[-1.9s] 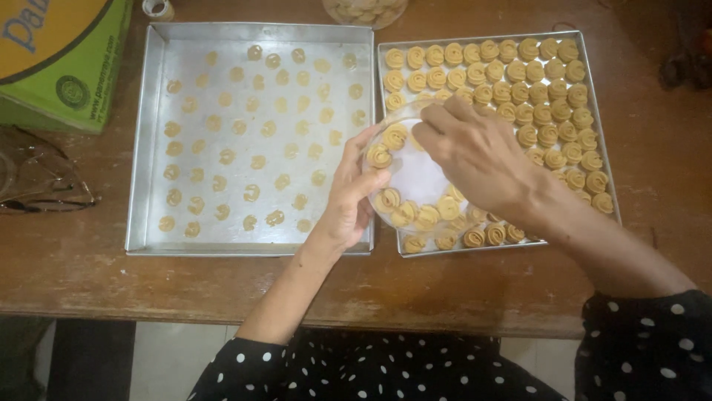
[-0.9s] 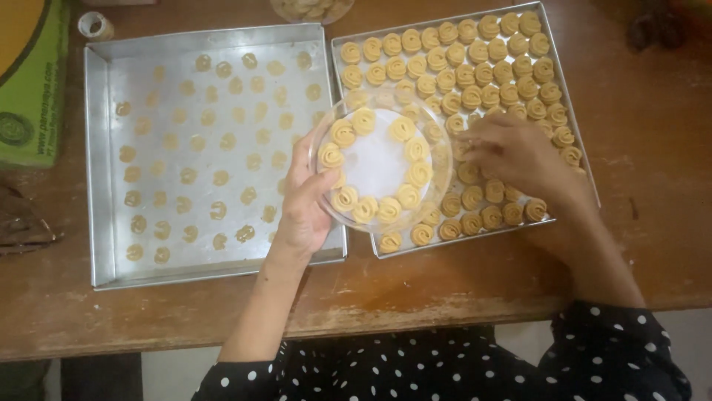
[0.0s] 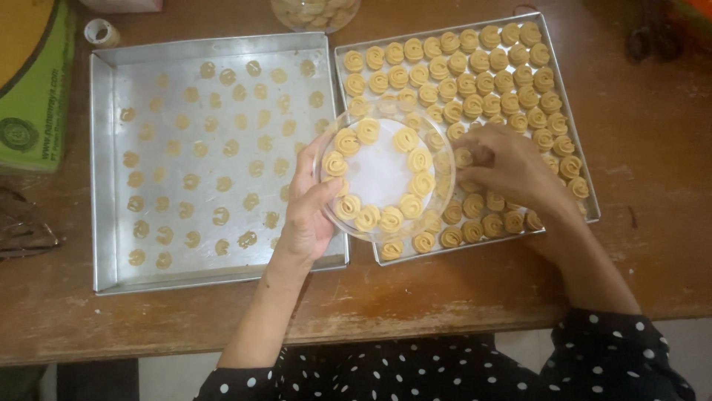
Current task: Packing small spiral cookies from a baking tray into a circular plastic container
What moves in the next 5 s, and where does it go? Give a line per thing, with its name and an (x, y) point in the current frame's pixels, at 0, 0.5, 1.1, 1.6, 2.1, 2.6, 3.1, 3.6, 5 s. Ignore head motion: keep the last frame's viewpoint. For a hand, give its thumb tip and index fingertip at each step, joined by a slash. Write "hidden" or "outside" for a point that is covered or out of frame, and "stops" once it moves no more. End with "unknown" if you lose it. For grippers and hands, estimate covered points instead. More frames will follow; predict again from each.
clear round plastic container: (383, 169) (384, 170) (384, 169) (386, 175) (383, 174) (384, 175) (386, 175) (387, 174) (419, 188)
spiral butter cookie: (367, 130) (367, 131) (367, 131) (368, 133) (366, 136) (366, 138) (369, 141) (368, 138) (380, 148)
spiral butter cookie: (463, 157) (456, 134) (456, 135) (417, 135) (393, 138) (393, 138) (392, 141) (392, 138) (404, 143)
left hand: (343, 177)/(333, 126) (341, 180)/(332, 128) (340, 180)/(330, 128) (347, 187)/(337, 136) (345, 188)/(334, 141) (347, 191)/(337, 142) (349, 191)/(338, 144) (349, 190)/(336, 142) (367, 202)/(361, 149)
right hand: (459, 176)/(459, 144) (456, 153)/(463, 127) (457, 150)/(463, 129) (419, 149)/(428, 128) (388, 156)/(400, 122) (400, 146)/(417, 144) (407, 150)/(422, 143) (406, 145)/(417, 125) (464, 119)/(457, 108)

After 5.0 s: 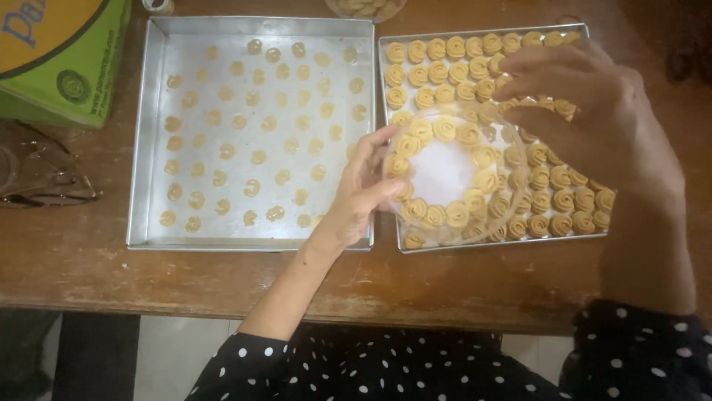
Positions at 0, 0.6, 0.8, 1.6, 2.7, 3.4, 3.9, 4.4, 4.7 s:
right hand: (508, 109)/(503, 96) (471, 134)/(466, 120) (465, 133)/(469, 119) (462, 132)/(467, 115) (468, 130)/(462, 125) (446, 138)/(441, 122) (441, 139)/(419, 138) (418, 144)/(422, 145) (422, 146)/(419, 154)

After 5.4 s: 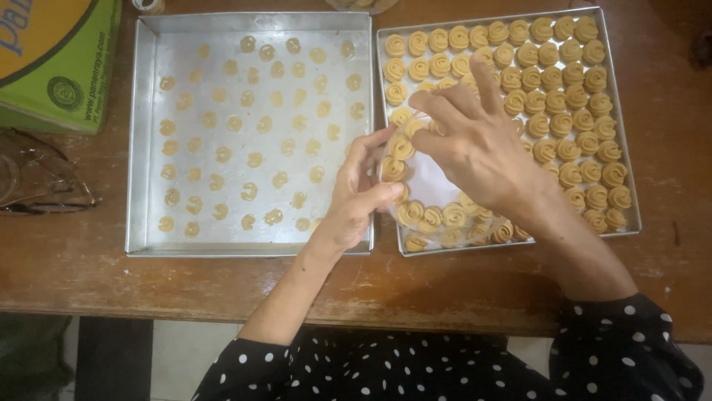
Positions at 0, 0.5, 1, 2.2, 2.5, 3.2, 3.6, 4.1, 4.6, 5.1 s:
clear round plastic container: (443, 174) (444, 175) (449, 176) (436, 136) (436, 138) (433, 135) (441, 140) (443, 149) (439, 143) (425, 132)
spiral butter cookie: hidden hidden hidden (425, 97) (425, 97) (421, 95) (425, 102) (429, 104) (427, 107) (409, 92)
spiral butter cookie: hidden hidden hidden hidden hidden (509, 157) (534, 135) (415, 169) (416, 170) (405, 156)
left hand: (400, 184)/(394, 132) (399, 186)/(397, 135) (401, 184)/(399, 135) (382, 160)/(369, 109) (380, 161)/(370, 112) (378, 158)/(368, 110) (388, 162)/(375, 116) (394, 171)/(381, 115) (389, 165)/(374, 117) (378, 157)/(358, 108)
right hand: (438, 135)/(433, 146) (432, 138)/(429, 154) (432, 141)/(431, 155) (505, 165)/(511, 147) (509, 160)/(508, 147) (508, 170)/(515, 158) (529, 149)/(549, 135) (418, 175)/(423, 171) (456, 147)/(434, 152) (483, 185)/(496, 166)

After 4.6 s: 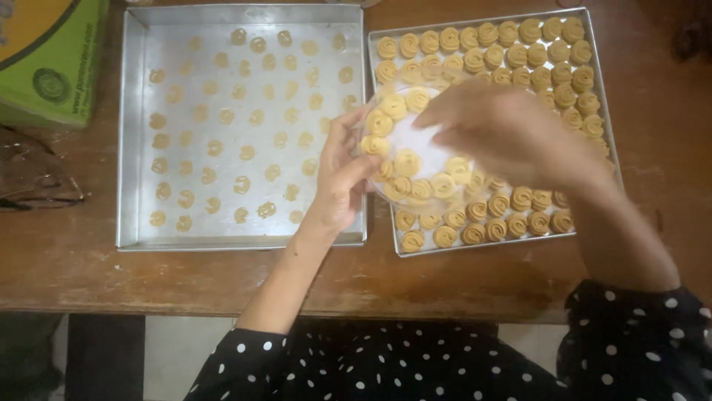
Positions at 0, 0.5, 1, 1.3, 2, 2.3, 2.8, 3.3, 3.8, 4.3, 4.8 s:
clear round plastic container: (428, 136) (415, 125) (415, 122) (416, 124) (423, 136) (423, 139) (419, 137) stops
spiral butter cookie: (393, 106) (377, 94) (377, 94) (378, 94) (385, 104) (384, 106) (382, 104) (376, 103) stops
spiral butter cookie: (417, 100) (399, 85) (399, 84) (401, 84) (408, 97) (406, 95) (404, 95) (398, 93) stops
spiral butter cookie: (406, 163) (395, 148) (395, 147) (397, 147) (401, 160) (401, 163) (399, 161) (395, 157) stops
spiral butter cookie: hidden hidden hidden hidden (430, 128) (396, 134) (393, 133) (389, 131) stops
left hand: (380, 157)/(365, 109) (369, 149)/(349, 100) (368, 150)/(350, 100) (369, 150)/(352, 101) (379, 157)/(363, 110) (377, 160)/(363, 111) (375, 163)/(358, 109) stops
right hand: (445, 139)/(424, 145) (471, 177)/(484, 159) (463, 179)/(480, 159) (458, 177)/(477, 158) (436, 130)/(442, 128) (401, 128)/(404, 128) (408, 130)/(411, 128) (484, 169)/(479, 168) (475, 198)/(468, 182) (477, 193)/(471, 169) (492, 177)/(498, 170)

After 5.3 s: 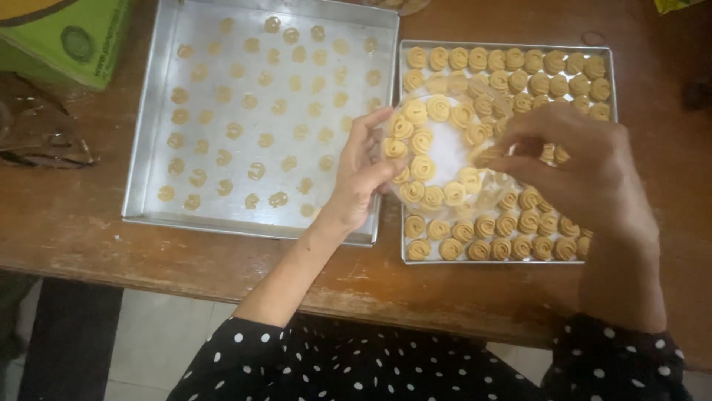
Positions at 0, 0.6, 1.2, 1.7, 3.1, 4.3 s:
spiral butter cookie: (438, 108) (446, 119) (447, 121) (442, 105) (440, 106) (443, 116)
spiral butter cookie: (484, 154) (444, 171) (444, 176) (453, 160) (452, 161) (450, 172)
spiral butter cookie: hidden hidden hidden hidden (528, 183) (445, 148)
right hand: (491, 162)/(502, 149) (467, 163)/(436, 175) (462, 165)/(427, 169) (544, 150)/(533, 142) (533, 194)/(536, 186) (455, 143)/(468, 156)

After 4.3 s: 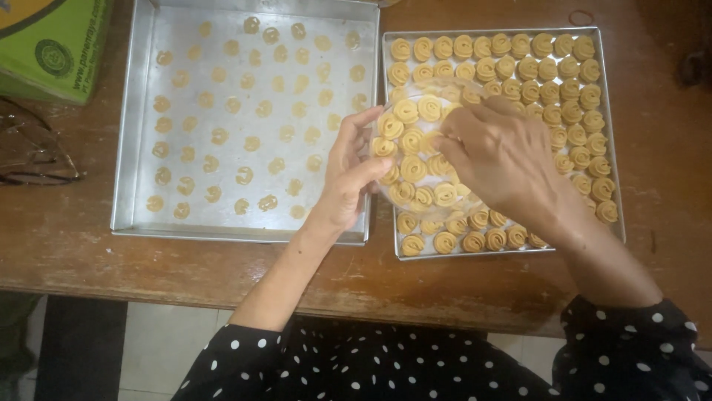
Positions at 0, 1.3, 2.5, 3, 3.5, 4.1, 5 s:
clear round plastic container: (438, 148) (440, 146) (432, 134) (434, 138) (437, 141) (438, 149) (437, 154)
spiral butter cookie: (405, 111) (411, 107) (401, 97) (402, 102) (406, 105) (406, 109) (407, 114)
spiral butter cookie: (429, 108) (436, 104) (424, 91) (427, 96) (430, 99) (430, 103) hidden
spiral butter cookie: (412, 141) (417, 136) (408, 127) (410, 131) (413, 132) (414, 137) (413, 143)
spiral butter cookie: (439, 165) (449, 157) (443, 144) (444, 147) (446, 151) (447, 157) (440, 163)
spiral butter cookie: (434, 140) (445, 134) (436, 123) (437, 126) (440, 130) (440, 135) hidden
spiral butter cookie: hidden hidden (515, 111) (515, 121) (535, 111) (456, 119) (421, 123)
left hand: (388, 161)/(383, 113) (393, 158)/(383, 110) (388, 154)/(371, 101) (388, 156)/(371, 106) (390, 155)/(379, 110) stops
right hand: (444, 135)/(458, 147) (565, 107)/(548, 109) (514, 130)/(526, 99) (514, 138)/(520, 109) (535, 126)/(530, 99) (461, 134)/(458, 115) (424, 133)/(418, 117)

